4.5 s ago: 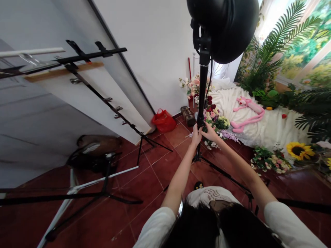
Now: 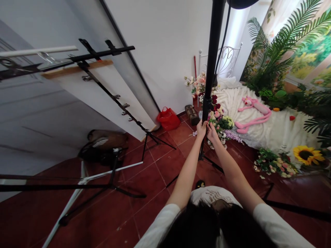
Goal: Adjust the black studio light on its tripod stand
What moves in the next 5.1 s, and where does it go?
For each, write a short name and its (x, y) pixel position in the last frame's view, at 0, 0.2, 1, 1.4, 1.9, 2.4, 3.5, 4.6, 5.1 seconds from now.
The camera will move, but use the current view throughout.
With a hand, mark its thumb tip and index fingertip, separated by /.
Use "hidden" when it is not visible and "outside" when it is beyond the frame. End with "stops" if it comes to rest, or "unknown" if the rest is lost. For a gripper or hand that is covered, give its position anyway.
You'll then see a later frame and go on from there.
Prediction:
black studio light with dome reflector on tripod stand: (210, 72) (211, 71) (211, 68) (238, 148) stops
left hand: (206, 121)/(206, 125) (206, 121)/(206, 125) (206, 121)/(205, 122) (222, 136)/(215, 130) (325, 188)/(324, 177) outside outside outside outside

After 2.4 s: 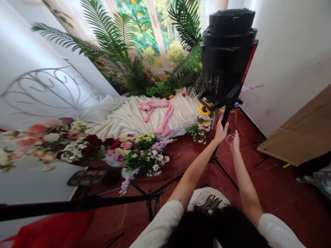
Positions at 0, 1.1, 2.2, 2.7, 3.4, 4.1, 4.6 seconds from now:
black studio light with red label on tripod stand: (228, 76) (221, 75) (219, 75) (219, 75) (224, 82) (224, 91) (225, 92)
right hand: (236, 130)/(232, 134) (227, 128)/(230, 131) (229, 126)/(232, 119) (224, 106)/(224, 103) (218, 110)/(226, 101) (219, 120)/(225, 112) (229, 129)/(229, 126)

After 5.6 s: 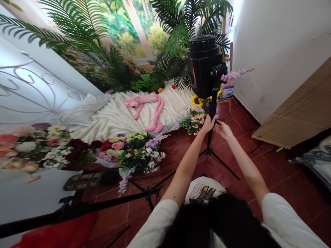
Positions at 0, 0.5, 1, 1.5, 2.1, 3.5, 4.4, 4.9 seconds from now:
black studio light with dome reflector on tripod stand: (70, 212) (70, 212) (70, 212) (70, 212) (70, 212) hidden outside outside
right hand: (218, 121)/(218, 123) (216, 122)/(218, 124) (218, 119)/(215, 126) (218, 120)/(215, 127) (184, 147)/(186, 152) (107, 191)/(120, 190) (66, 195)/(86, 194) (64, 197)/(80, 198)

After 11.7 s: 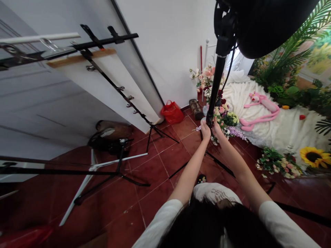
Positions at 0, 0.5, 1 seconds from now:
right hand: (214, 116)/(210, 122) (212, 118)/(211, 120) (237, 150)/(234, 148)

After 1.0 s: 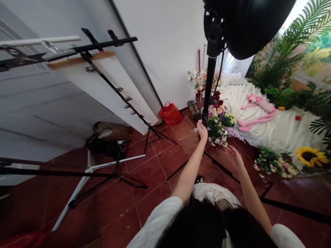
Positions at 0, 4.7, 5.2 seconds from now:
right hand: (232, 148)/(230, 147) outside outside

